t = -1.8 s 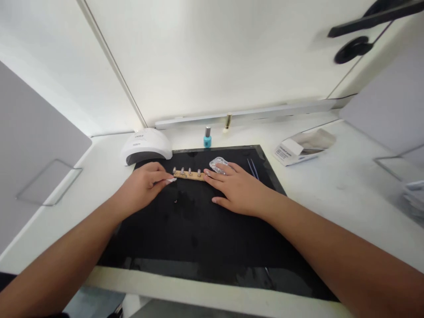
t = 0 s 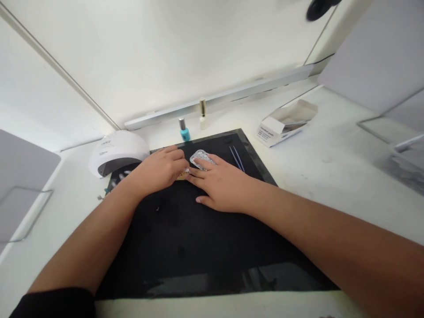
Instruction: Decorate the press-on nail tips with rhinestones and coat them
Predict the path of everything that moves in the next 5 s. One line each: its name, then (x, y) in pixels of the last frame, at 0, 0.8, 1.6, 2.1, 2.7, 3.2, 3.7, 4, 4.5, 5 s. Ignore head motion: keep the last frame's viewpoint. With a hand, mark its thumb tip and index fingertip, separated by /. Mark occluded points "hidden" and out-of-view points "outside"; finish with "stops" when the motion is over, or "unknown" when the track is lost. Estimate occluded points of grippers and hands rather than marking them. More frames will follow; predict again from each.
small white wipe: (187, 170) (181, 167) (177, 166) hidden hidden (177, 170) (178, 168) (177, 168) (166, 164) (167, 170)
left hand: (187, 167)/(185, 171) (180, 164)/(181, 167) (174, 163)/(179, 166) (175, 167)/(181, 170) (176, 171)/(182, 175) (174, 167)/(180, 170) (174, 165)/(179, 169) (173, 164)/(178, 169) (163, 158)/(167, 163) (164, 166)/(168, 171)
right hand: (195, 199)/(183, 175) (195, 199)/(184, 175) (192, 207)/(190, 183) (178, 204)/(180, 174) (172, 202)/(178, 173) (171, 202)/(177, 172) (172, 202)/(177, 173) (172, 202)/(177, 172) (175, 209)/(180, 178) (166, 212)/(170, 178)

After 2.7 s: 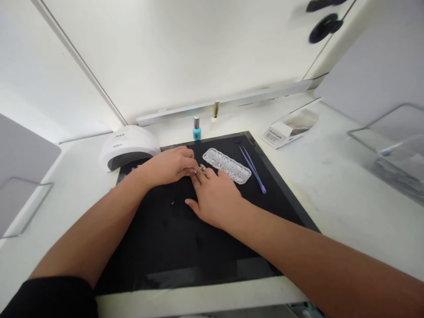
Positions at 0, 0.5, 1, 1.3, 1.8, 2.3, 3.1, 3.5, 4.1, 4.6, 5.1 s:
small white wipe: hidden (192, 168) (193, 165) (192, 165) (183, 161) (182, 167) (182, 166) (182, 164) (178, 158) (172, 166) (174, 167)
left hand: (193, 168)/(197, 172) (191, 164)/(194, 168) (191, 162)/(194, 166) (189, 161)/(192, 166) (180, 155)/(183, 160) (180, 163)/(183, 168) (181, 163)/(184, 167) (181, 161)/(183, 166) (175, 155)/(179, 160) (168, 163)/(174, 168) (174, 165)/(177, 169)
right hand: (186, 198)/(191, 170) (186, 198)/(190, 170) (186, 198)/(190, 171) (186, 198)/(190, 170) (191, 205)/(193, 175) (180, 208)/(183, 176) (174, 199)/(182, 168) (174, 199)/(181, 168) (174, 199)/(181, 169) (170, 205)/(176, 173) (168, 199)/(175, 169)

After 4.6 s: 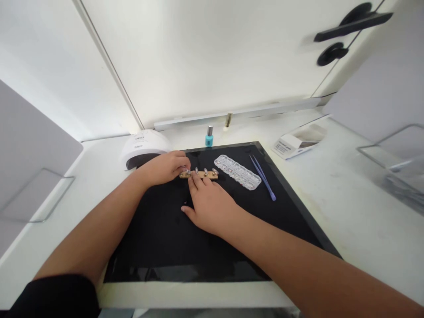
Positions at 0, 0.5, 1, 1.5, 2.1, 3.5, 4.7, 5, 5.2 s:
small white wipe: (186, 170) (188, 171) (189, 169) (189, 169) (181, 167) (179, 171) (203, 152) (262, 150) (317, 149)
left hand: (183, 166)/(187, 171) (188, 169)/(190, 173) (187, 164)/(189, 169) (188, 166)/(189, 170) (181, 164)/(182, 169) (180, 168)/(180, 172) (198, 152)/(196, 152) unknown
right hand: (182, 207)/(189, 177) (180, 201)/(188, 173) (180, 201)/(187, 173) (180, 201)/(187, 173) (179, 208)/(183, 180) (174, 200)/(179, 174) (224, 202)/(239, 208) (300, 198)/(333, 220) (283, 211)/(308, 223)

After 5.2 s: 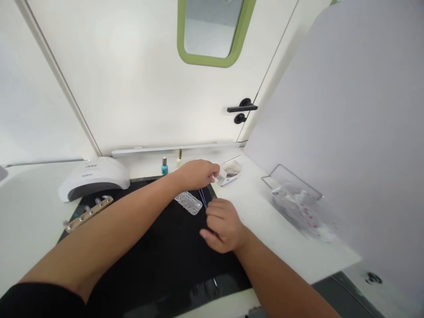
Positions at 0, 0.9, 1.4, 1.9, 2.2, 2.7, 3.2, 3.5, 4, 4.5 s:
small white wipe: (219, 177) (315, 202) (308, 212) (308, 212) hidden hidden hidden hidden hidden hidden
nail tip strip with one teal tip: (89, 215) (89, 215) (89, 215) (89, 215) (89, 215) (89, 215) (89, 215) (89, 215) (89, 215) (88, 206)
nail tip strip with silvery tips: (149, 200) (149, 200) (149, 200) (149, 200) (149, 200) (151, 199) (150, 212) (140, 260) stops
left hand: (218, 181)/(214, 177) (301, 195)/(300, 196) (215, 173)/(189, 177) (119, 207)/(115, 199) (130, 210)/(126, 194) (135, 206)/(133, 201) (132, 221)/(129, 220) (115, 273)/(117, 267) (56, 235)/(49, 226) (71, 220)/(67, 214)
right hand: (205, 224)/(220, 231) (226, 289)/(226, 276) (220, 237)/(234, 250) (195, 195)/(201, 192) (186, 205)/(191, 189) (187, 203)/(189, 190) (186, 203)/(190, 192) (184, 203)/(187, 190) (185, 199)/(189, 186) (186, 200)/(189, 186)

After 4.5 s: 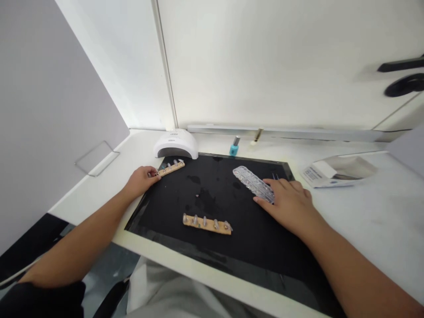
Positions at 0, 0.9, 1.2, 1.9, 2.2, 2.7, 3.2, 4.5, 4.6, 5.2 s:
nail tip strip with one teal tip: (170, 169) (212, 209) stops
clear rhinestone case: (254, 184) (248, 188) (246, 190) (226, 180) stops
blue tweezers: (276, 177) (276, 177) (276, 177) (276, 177) (276, 177) (276, 177) (276, 177) (294, 151) (263, 153) (243, 170)
left hand: (158, 176)/(156, 171) (192, 208)/(190, 204) (187, 203)/(194, 201) (210, 181)/(212, 178) (211, 184)/(209, 184) (213, 178)/(212, 182) (214, 173)/(215, 176) stops
right hand: (256, 194)/(262, 182) (258, 199)/(257, 183) (259, 199)/(254, 187) (238, 188)/(236, 185) (234, 188)/(235, 187) (234, 188)/(234, 187) (250, 174)/(245, 173) (288, 145)/(294, 150) (252, 150)/(253, 154) (224, 174)/(226, 177)

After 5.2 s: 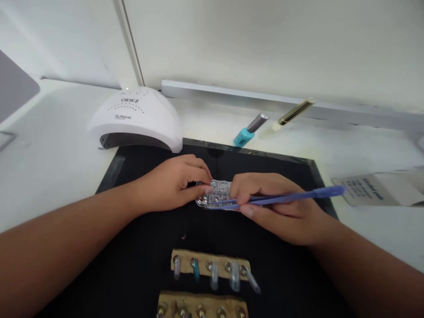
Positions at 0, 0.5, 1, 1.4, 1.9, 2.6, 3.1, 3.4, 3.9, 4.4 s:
blue tweezers: (278, 199) (282, 212) (279, 211) (279, 211) (280, 211) (287, 209) (288, 219) (287, 227) (295, 238) hidden
tiny rhinestone: hidden hidden hidden hidden hidden hidden hidden (206, 209) (195, 229) outside
left hand: (211, 187)/(211, 191) (210, 187)/(210, 193) (211, 187)/(210, 193) (211, 188)/(209, 194) (210, 188)/(210, 192) (211, 189)/(210, 193) (210, 194)/(211, 191) (205, 188)/(210, 194) (204, 184)/(210, 187) (168, 207)/(184, 198)
right hand: (237, 204)/(242, 213) (230, 202)/(233, 211) (227, 203)/(228, 209) (227, 202)/(228, 209) (229, 201)/(229, 209) (235, 207)/(231, 212) (246, 216)/(238, 222) (256, 224)/(246, 234) (251, 241)/(239, 250) unknown

